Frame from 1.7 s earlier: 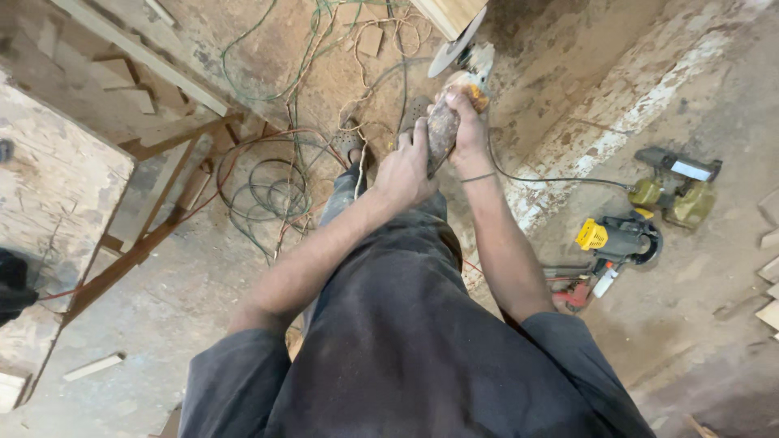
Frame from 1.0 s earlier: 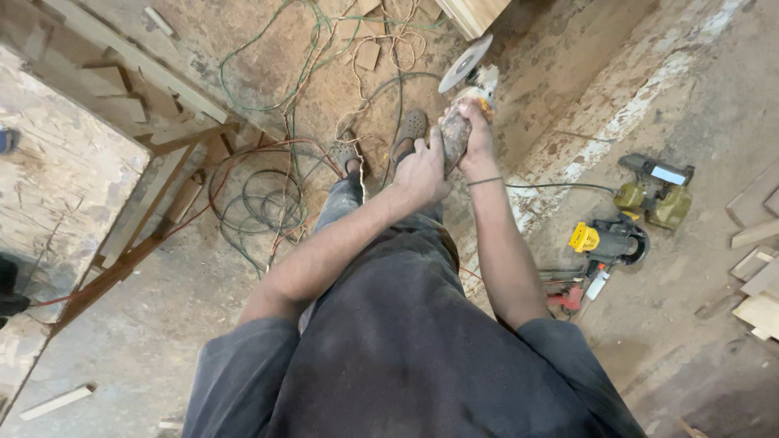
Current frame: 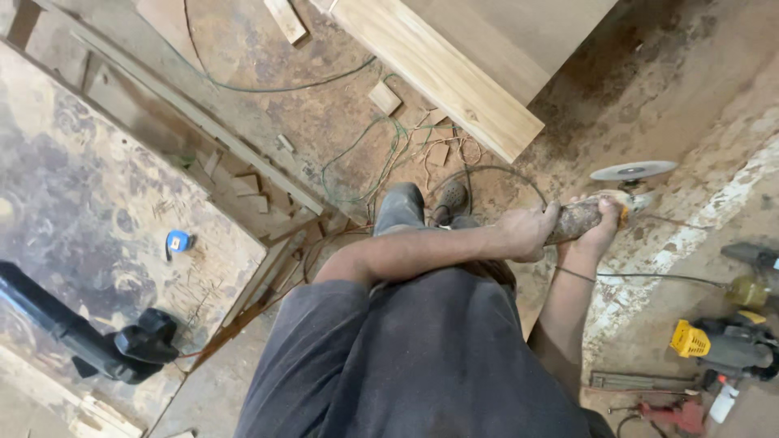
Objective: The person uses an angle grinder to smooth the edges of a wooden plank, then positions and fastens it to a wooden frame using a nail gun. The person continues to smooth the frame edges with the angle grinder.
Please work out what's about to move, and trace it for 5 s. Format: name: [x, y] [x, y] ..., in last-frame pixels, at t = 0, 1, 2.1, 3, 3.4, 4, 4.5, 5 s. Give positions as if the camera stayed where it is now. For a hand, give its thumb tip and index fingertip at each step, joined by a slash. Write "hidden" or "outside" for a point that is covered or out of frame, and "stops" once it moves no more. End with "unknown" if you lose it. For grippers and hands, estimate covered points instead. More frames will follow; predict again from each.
angle grinder: [599, 212] [448, 195] [430, 157] [436, 160] [437, 164] [431, 166] [444, 169] [429, 163]
left hand: [536, 248]/[547, 208] [388, 183]/[429, 166] [375, 146]/[411, 132] [383, 147]/[410, 136] [383, 151]/[411, 134] [376, 156]/[406, 140] [390, 163]/[423, 143] [375, 169]/[404, 138]
right hand: [608, 197]/[604, 194] [462, 192]/[468, 209] [448, 145]/[458, 172] [453, 155]/[460, 172] [453, 157]/[459, 177] [448, 159]/[454, 177] [459, 165]/[466, 178] [446, 157]/[454, 175]

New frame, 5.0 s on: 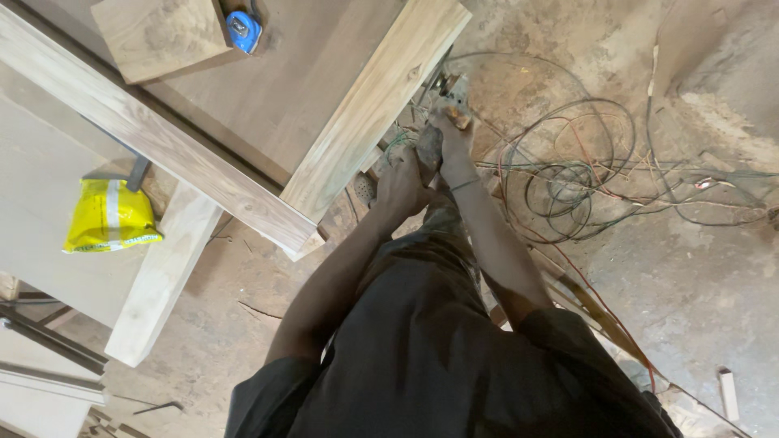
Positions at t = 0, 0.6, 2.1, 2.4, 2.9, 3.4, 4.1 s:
angle grinder: [439, 127] [445, 109] [363, 221] [421, 163] [437, 121] [366, 214] [377, 221]
left hand: [445, 188]/[412, 156] [433, 172]/[413, 136] [372, 273]/[347, 241] [412, 225]/[396, 185] [430, 184]/[408, 133] [361, 274]/[342, 232] [374, 273]/[354, 237]
right hand: [433, 106]/[452, 95] [437, 88]/[457, 79] [354, 205]/[380, 186] [413, 149]/[434, 136] [432, 106]/[454, 90] [358, 210]/[379, 196] [368, 206]/[384, 191]

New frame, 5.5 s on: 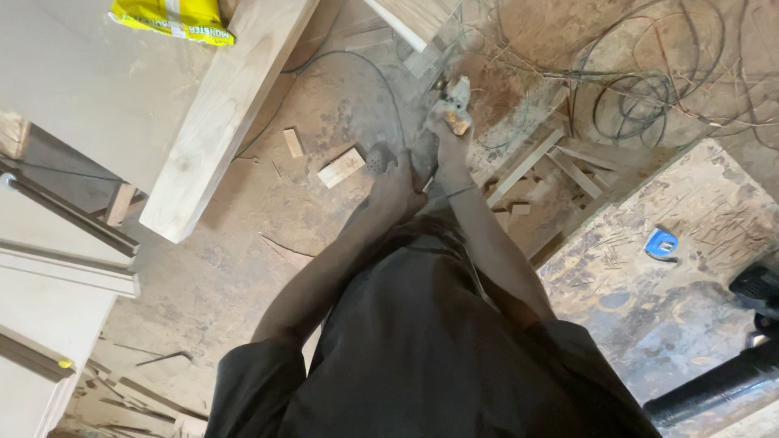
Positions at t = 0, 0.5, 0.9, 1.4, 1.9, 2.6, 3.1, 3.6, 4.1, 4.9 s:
angle grinder: [438, 128] [426, 134] [428, 134] [437, 120] [449, 97] [450, 96] [437, 110] [438, 118] [435, 137] [455, 103]
left hand: [420, 196]/[405, 154] [415, 203]/[391, 152] [417, 198]/[393, 153] [421, 182]/[399, 136] [427, 165]/[411, 121] [427, 167]/[413, 117] [414, 182]/[398, 129] [419, 181]/[400, 137] [419, 206]/[398, 153] [444, 173]/[415, 120]
right hand: [430, 110]/[441, 99] [424, 128]/[425, 119] [429, 126]/[428, 118] [436, 115]/[436, 106] [444, 90]/[449, 82] [444, 82]/[461, 73] [429, 100]/[448, 88] [432, 111]/[434, 103] [434, 131]/[430, 128] [456, 94]/[453, 90]

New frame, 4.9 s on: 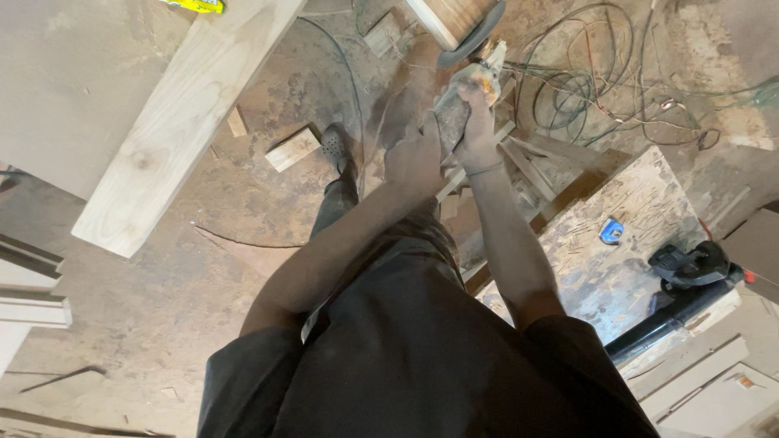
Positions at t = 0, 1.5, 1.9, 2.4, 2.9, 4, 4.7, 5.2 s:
angle grinder: [464, 99] [438, 124] [428, 133] [432, 130] [439, 123] [421, 134] [429, 129] [437, 121]
left hand: [451, 169]/[424, 113] [420, 191]/[396, 142] [414, 202]/[394, 151] [422, 204]/[395, 150] [426, 192]/[401, 139] [416, 195]/[388, 152] [418, 202]/[394, 148] [419, 188]/[399, 139]
right hand: [464, 89]/[458, 83] [429, 118]/[428, 113] [425, 127]/[422, 121] [432, 127]/[423, 123] [438, 118]/[432, 113] [421, 128]/[417, 122] [428, 123]/[423, 116] [434, 116]/[432, 108]

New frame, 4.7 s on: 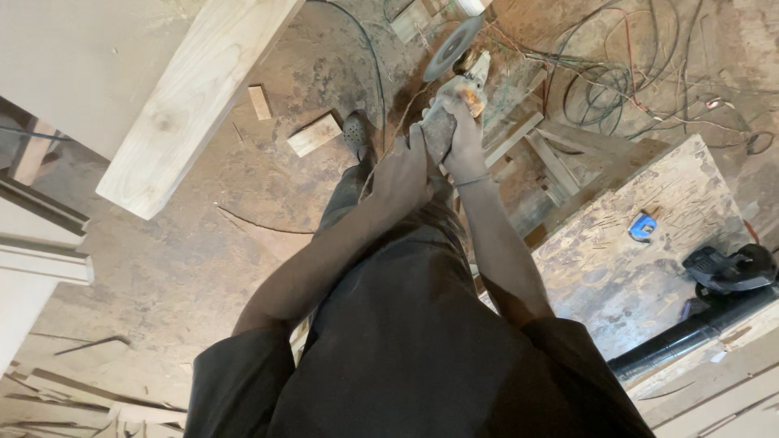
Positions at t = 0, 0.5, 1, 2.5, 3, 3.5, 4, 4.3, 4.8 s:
angle grinder: [449, 106] [458, 97] [496, 56] outside outside outside [424, 114] [516, 42] outside
left hand: [434, 181]/[412, 123] [436, 167]/[417, 114] [473, 138]/[452, 78] outside outside [540, 47]/outside [422, 174]/[398, 123] [492, 109]/[477, 52] outside
right hand: [448, 100]/[444, 94] [455, 92]/[453, 85] [497, 44]/[485, 39] outside outside outside [422, 88]/[450, 74] [514, 20]/[537, 16] outside

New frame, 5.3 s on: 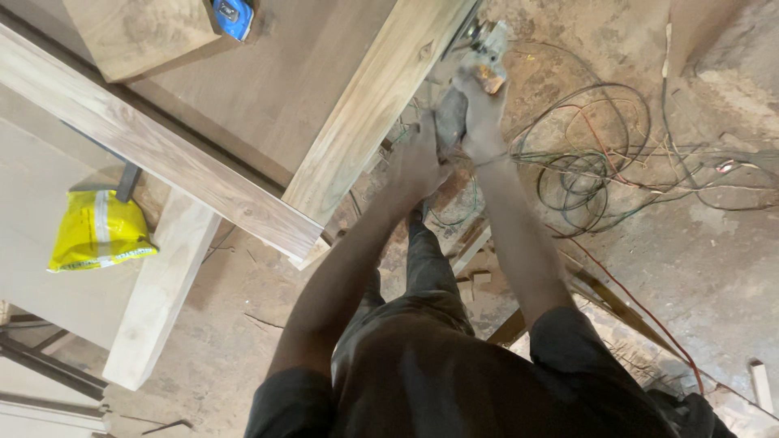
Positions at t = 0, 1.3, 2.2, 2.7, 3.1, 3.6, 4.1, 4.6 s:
angle grinder: [466, 89] [375, 216] [376, 209] [321, 297] [364, 257] [335, 284] [347, 281] [347, 270]
left hand: [449, 166]/[425, 113] [363, 276]/[343, 231] [370, 266]/[346, 223] [325, 349]/[298, 313] [351, 311]/[332, 268] [323, 341]/[305, 300] [336, 338]/[318, 298] [338, 326]/[314, 285]
right hand: [457, 78]/[477, 65] [362, 209]/[391, 191] [371, 194]/[397, 179] [313, 288]/[341, 271] [358, 242]/[377, 228] [330, 273]/[350, 260] [341, 272]/[357, 257] [346, 258]/[354, 245]

